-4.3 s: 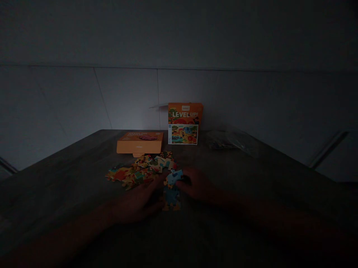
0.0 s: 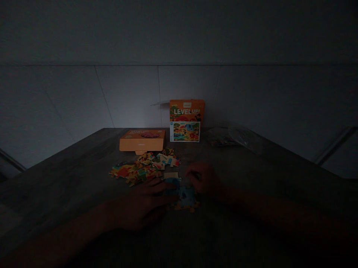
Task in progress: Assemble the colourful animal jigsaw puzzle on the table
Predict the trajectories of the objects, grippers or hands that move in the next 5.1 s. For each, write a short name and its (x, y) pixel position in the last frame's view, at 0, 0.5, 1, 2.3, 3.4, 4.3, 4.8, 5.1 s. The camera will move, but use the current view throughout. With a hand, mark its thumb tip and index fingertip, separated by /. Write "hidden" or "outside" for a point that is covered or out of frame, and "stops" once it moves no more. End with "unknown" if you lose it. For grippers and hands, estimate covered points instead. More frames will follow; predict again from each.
green and teal puzzle piece: hidden hidden hidden hidden (171, 189) (177, 180) (176, 189) (180, 194)
right hand: (190, 174)/(186, 178) (190, 202)/(194, 206) (193, 204)/(194, 208) (186, 219)/(181, 206) (178, 199)/(183, 191) (184, 183)/(191, 188) (185, 190)/(185, 191) (185, 193)/(182, 191)

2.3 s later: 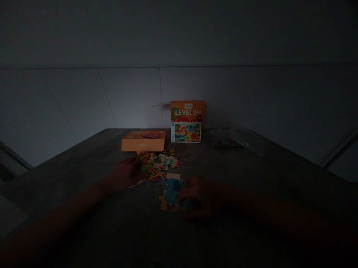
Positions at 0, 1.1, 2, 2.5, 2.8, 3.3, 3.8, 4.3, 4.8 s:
green and teal puzzle piece: hidden (171, 190) (178, 180) (177, 190) (180, 195) (169, 189) (154, 174) hidden hidden
red and yellow puzzle piece: hidden hidden (163, 186) (164, 186) (165, 188) (172, 183) (176, 179) (170, 192) (169, 185)
right hand: (186, 220)/(181, 207) (178, 200)/(183, 191) (184, 183)/(191, 189) (186, 191)/(185, 192) (185, 193)/(183, 192) (180, 195)/(183, 195) (184, 183)/(188, 189) (178, 197)/(182, 192) (179, 195)/(184, 196)

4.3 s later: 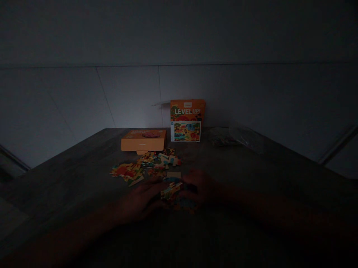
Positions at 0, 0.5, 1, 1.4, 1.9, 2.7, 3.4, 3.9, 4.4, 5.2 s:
red and yellow puzzle piece: (171, 191) (169, 185) (171, 182) (166, 192) (139, 159) hidden hidden hidden hidden hidden
left hand: (162, 203)/(170, 185) (159, 189)/(161, 188) (159, 186)/(159, 191) (163, 195)/(167, 192) (135, 154)/(133, 156) (158, 184)/(165, 174) (155, 177)/(159, 169) (154, 178)/(155, 175) (153, 170)/(154, 172) (147, 164)/(143, 167)
right hand: (179, 196)/(183, 191) (179, 194)/(185, 194) (182, 183)/(182, 185) (180, 199)/(183, 195) (180, 192)/(187, 196) (180, 192)/(188, 196) (188, 171)/(196, 183) (186, 172)/(191, 180) (184, 175)/(182, 174) (186, 174)/(183, 175)

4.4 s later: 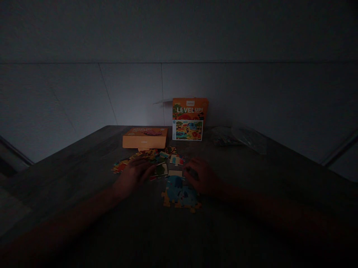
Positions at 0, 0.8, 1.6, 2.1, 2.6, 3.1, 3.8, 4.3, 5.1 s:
sky blue puzzle piece with white edge: (164, 156) (164, 156) (164, 156) (164, 156) (172, 164) (181, 174) (183, 172) (183, 176) (183, 179)
left hand: (155, 167)/(155, 170) (149, 162)/(144, 164) (161, 176)/(162, 165) (164, 165)/(158, 165) unknown

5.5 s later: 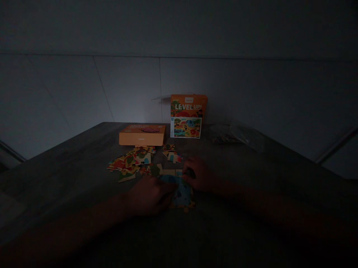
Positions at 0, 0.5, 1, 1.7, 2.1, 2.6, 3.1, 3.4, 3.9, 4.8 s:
green tree puzzle piece with white edge: (156, 169) (156, 169) (156, 169) (156, 169) (156, 169) (156, 169) (156, 169) (156, 169) (161, 170) (169, 172)
left hand: (170, 195)/(175, 193) (169, 195)/(175, 190) (170, 195)/(176, 191) (172, 193)/(178, 186) (172, 192)/(178, 185) (172, 192)/(179, 185) (172, 193)/(179, 181) (171, 191)/(176, 176) (165, 181)/(168, 167) (161, 173)/(165, 170)
right hand: (185, 177)/(184, 174) (184, 178)/(182, 173) (184, 177)/(181, 172) (184, 178)/(180, 173) (183, 178)/(180, 173) (183, 178)/(179, 173) (187, 176)/(180, 175) (192, 176)/(188, 181) (191, 182)/(187, 190) (181, 182)/(177, 174)

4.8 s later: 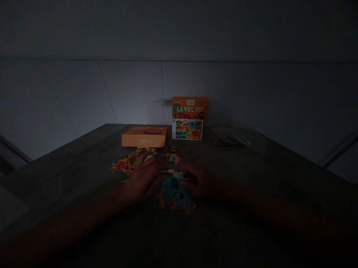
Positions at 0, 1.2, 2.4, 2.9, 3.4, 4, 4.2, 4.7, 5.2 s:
green tree puzzle piece with white edge: (172, 173) (179, 174) (179, 174) (176, 177) (179, 174) (181, 170) (178, 173) (178, 172) (170, 169)
left hand: (164, 175)/(168, 172) (166, 182)/(174, 167) (168, 183)/(169, 172) (167, 182)/(167, 184) (165, 174)/(170, 169) (165, 175)/(174, 167) (165, 175)/(173, 166) (166, 176)/(175, 167) (162, 168)/(165, 163)
right hand: (182, 184)/(178, 175) (187, 172)/(187, 169) (186, 174)/(184, 169) (183, 179)/(183, 173) (182, 180)/(179, 171) (183, 174)/(181, 166) (182, 177)/(178, 167) (181, 179)/(177, 167) (181, 182)/(180, 176)

